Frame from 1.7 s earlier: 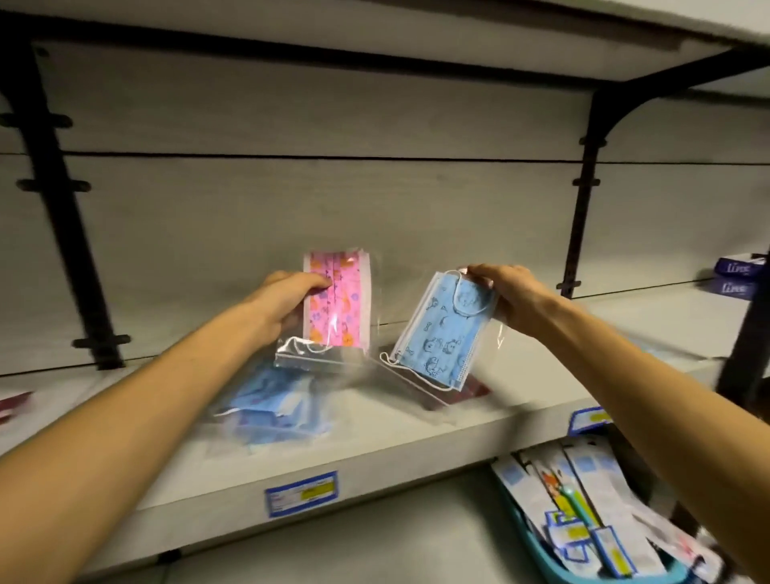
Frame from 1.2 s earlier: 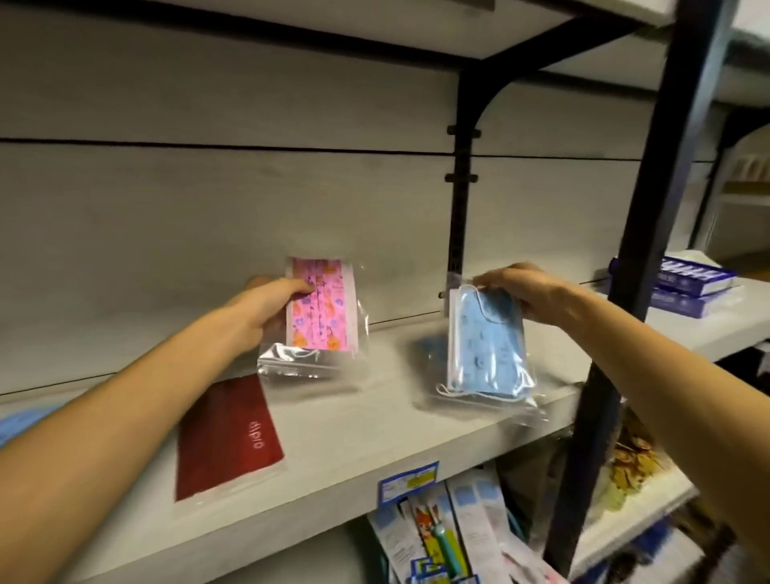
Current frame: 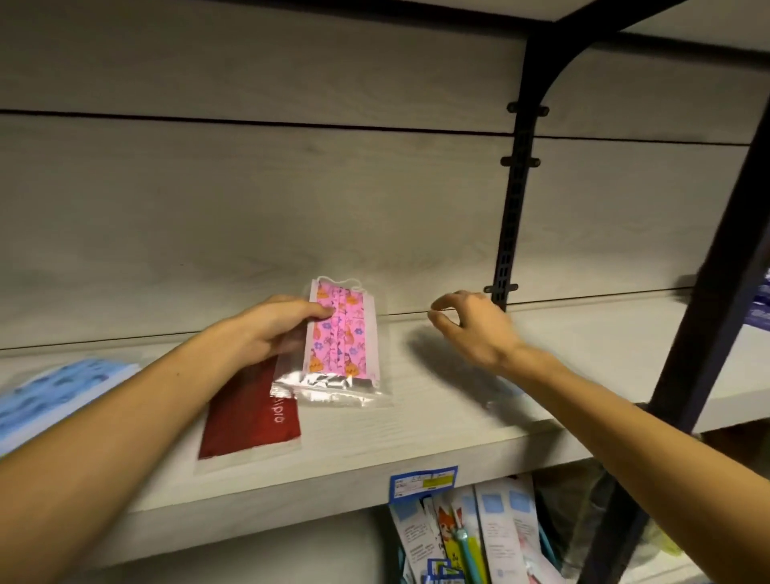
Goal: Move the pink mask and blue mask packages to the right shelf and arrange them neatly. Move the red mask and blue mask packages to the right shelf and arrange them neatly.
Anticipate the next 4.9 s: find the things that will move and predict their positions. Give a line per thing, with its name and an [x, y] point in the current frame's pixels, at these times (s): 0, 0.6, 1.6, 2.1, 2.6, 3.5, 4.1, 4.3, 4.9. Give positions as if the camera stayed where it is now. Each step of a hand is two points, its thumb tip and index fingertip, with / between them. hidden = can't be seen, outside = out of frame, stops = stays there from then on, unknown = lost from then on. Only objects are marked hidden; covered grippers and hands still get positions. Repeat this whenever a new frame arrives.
pink patterned mask package: [339, 334] [65, 344] outside outside stops
left hand: [330, 316]/[333, 319] [11, 316]/[33, 324] outside outside unknown
right hand: [430, 310]/[433, 310] [98, 340]/[96, 343] outside outside outside outside outside outside outside

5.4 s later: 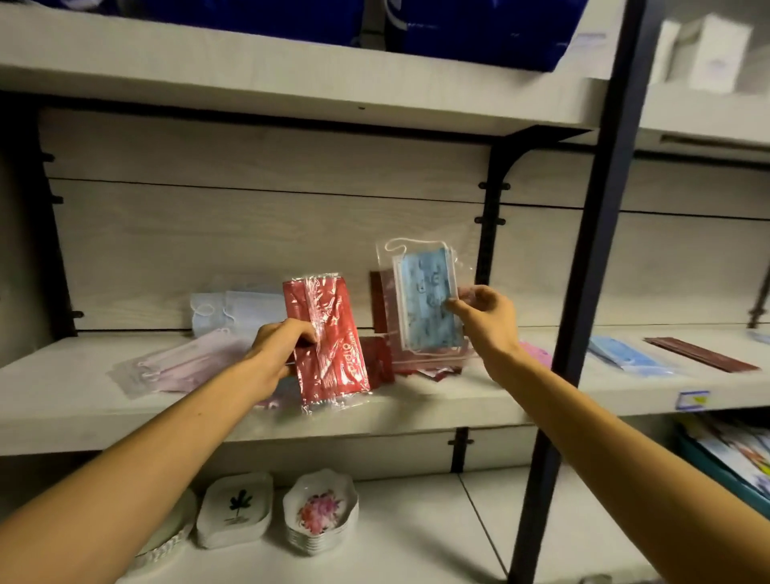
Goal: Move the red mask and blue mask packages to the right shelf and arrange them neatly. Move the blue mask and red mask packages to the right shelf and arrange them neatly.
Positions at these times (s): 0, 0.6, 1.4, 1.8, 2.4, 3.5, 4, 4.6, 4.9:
dark red mask package: [326, 340] [506, 418] [681, 398] [694, 363] [693, 349] [694, 352] [697, 345] stops
light blue cartoon mask package: [426, 301] [636, 401] outside outside [765, 340] outside stops
left hand: [314, 342]/[319, 336] [496, 404]/[497, 403] [680, 378]/[675, 381] [681, 349]/[689, 348] [685, 342]/[665, 321] [707, 334]/[672, 327] [717, 354]/[674, 324] [576, 482]/[525, 441] [426, 481]/[379, 440]
right hand: [448, 302]/[453, 300] [670, 403]/[676, 404] outside outside outside [745, 328]/[732, 315] [718, 346]/[696, 328] [633, 451]/[592, 421] [493, 426]/[469, 407]

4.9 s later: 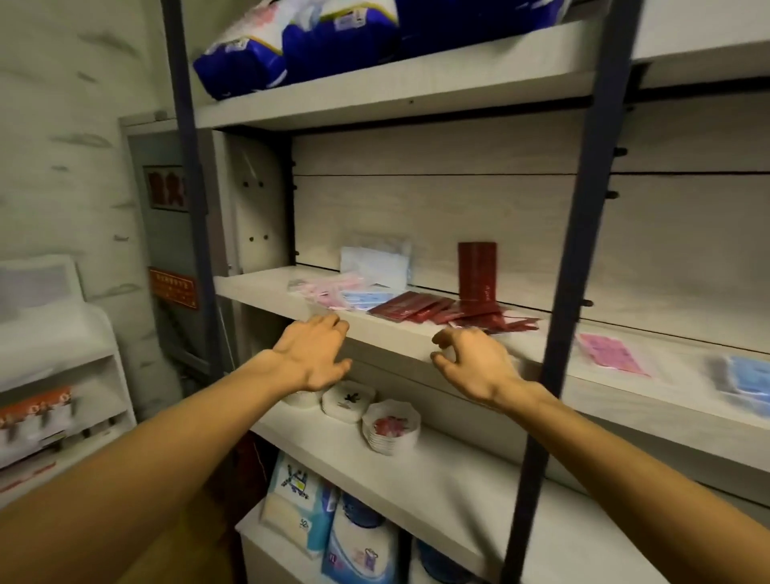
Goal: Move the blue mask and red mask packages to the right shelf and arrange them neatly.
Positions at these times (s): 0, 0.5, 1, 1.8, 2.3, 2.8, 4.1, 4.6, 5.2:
blue mask package with purple print: [367, 297] [367, 297] [383, 302] [369, 270] [400, 281] [542, 382] outside outside outside
dark red mask package: [403, 305] [403, 305] [418, 303] [419, 288] [438, 289] [625, 396] outside outside outside
left hand: [354, 359]/[344, 327] [345, 286]/[341, 270] [380, 301]/[370, 295] [371, 263]/[371, 268] [386, 276]/[396, 273] [521, 370]/[538, 364] outside/[740, 340] outside outside/[744, 340]
right hand: [434, 355]/[434, 342] [398, 292]/[424, 303] [409, 301]/[433, 296] [424, 287]/[428, 282] [442, 285]/[448, 278] [635, 399]/[632, 388] outside outside outside

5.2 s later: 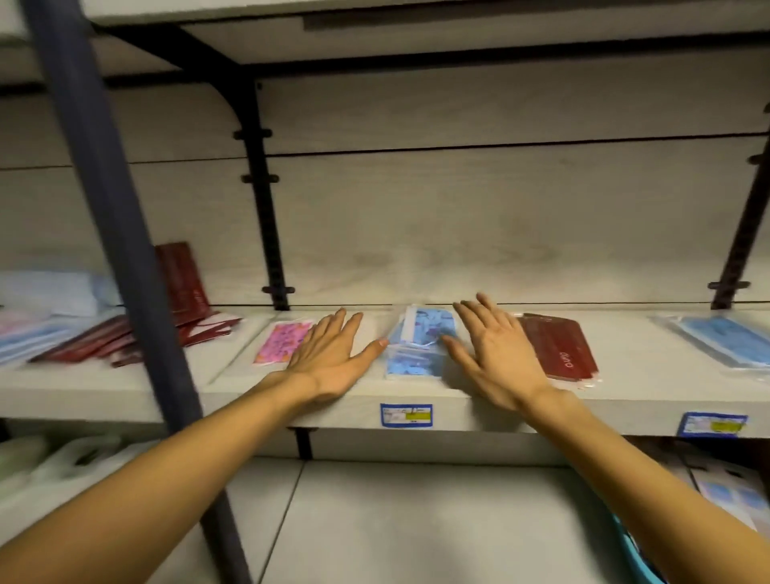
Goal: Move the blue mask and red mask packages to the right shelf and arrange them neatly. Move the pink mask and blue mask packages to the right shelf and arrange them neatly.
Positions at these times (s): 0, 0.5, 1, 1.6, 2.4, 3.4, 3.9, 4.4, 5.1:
pink patterned mask package: hidden outside outside outside outside outside outside [61, 436] [287, 384]
blue mask package with dark print: [30, 341] [30, 341] [30, 341] [30, 341] [36, 339] [15, 300] [44, 322] [132, 425] [354, 394]
left hand: [384, 340]/[361, 308] [205, 429]/[222, 372] outside outside outside outside outside [2, 447]/[42, 445] [259, 388]/[248, 330]
right hand: [445, 336]/[457, 306] [225, 422]/[276, 366] outside/[9, 433] outside [9, 333]/[62, 300] [8, 298]/[17, 283] [13, 345]/[29, 338] [98, 459]/[111, 446] [357, 429]/[358, 419]

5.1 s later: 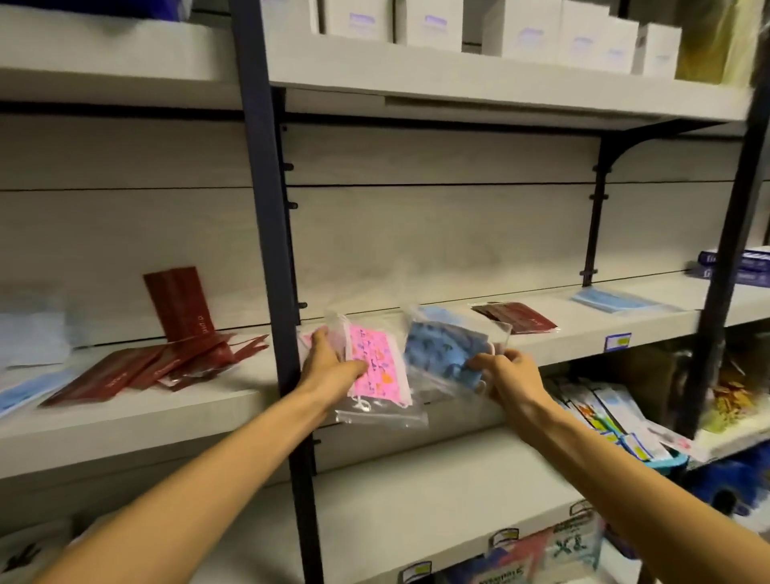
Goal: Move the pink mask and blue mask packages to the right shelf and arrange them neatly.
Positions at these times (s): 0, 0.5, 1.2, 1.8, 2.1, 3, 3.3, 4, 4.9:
pink patterned mask package: [373, 365] [352, 347] [339, 344] stops
blue mask package with dark print: [445, 353] [433, 307] [490, 281] [451, 310] [427, 318] stops
blue mask package with vehicle print: [26, 393] [26, 393] [26, 393] [26, 393] [26, 393] [26, 393] [26, 393] [26, 393] [11, 404]
left hand: [362, 368]/[327, 328] [349, 348]/[337, 316] [442, 307]/[428, 306] [431, 327]/[419, 323] [429, 318]/[409, 311] [262, 436]/[211, 429] outside outside outside
right hand: [469, 367]/[469, 360] [449, 312]/[457, 313] [501, 288]/[497, 285] [473, 298]/[472, 302] [461, 315]/[468, 292] [347, 435]/[329, 399] [172, 495]/[168, 448] outside/[21, 368] outside/[38, 355]

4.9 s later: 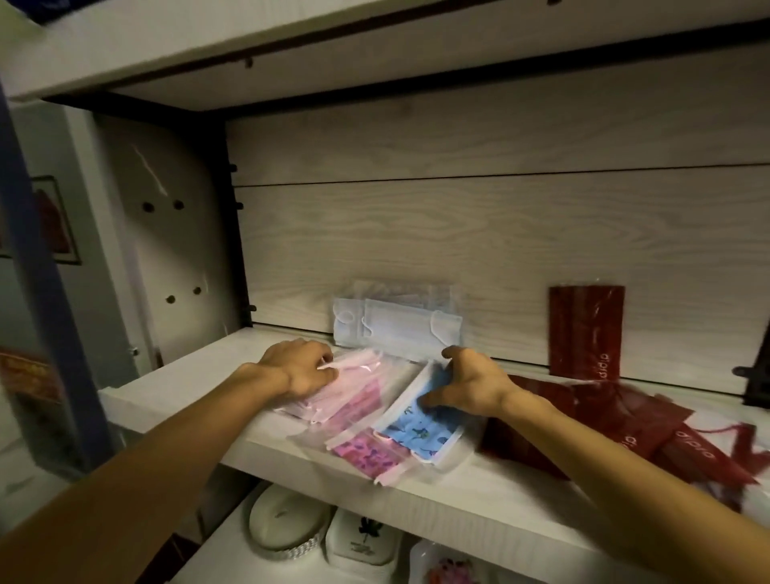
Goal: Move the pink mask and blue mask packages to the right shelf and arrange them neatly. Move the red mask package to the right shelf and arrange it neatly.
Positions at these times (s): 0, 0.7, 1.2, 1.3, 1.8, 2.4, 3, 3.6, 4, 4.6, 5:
pink patterned mask package: [340, 383] [319, 336] [408, 389] [437, 406] outside outside outside outside outside outside outside
blue mask package with vehicle print: [427, 417] [435, 350] [554, 402] [606, 427] hidden hidden outside outside outside outside outside
left hand: [337, 367]/[328, 362] [317, 280]/[333, 301] [399, 339]/[417, 361] [416, 319]/[458, 365] outside outside outside outside outside unknown
right hand: [416, 403]/[444, 364] [456, 350]/[469, 337] [587, 423]/[601, 409] [651, 456]/[663, 437] unknown

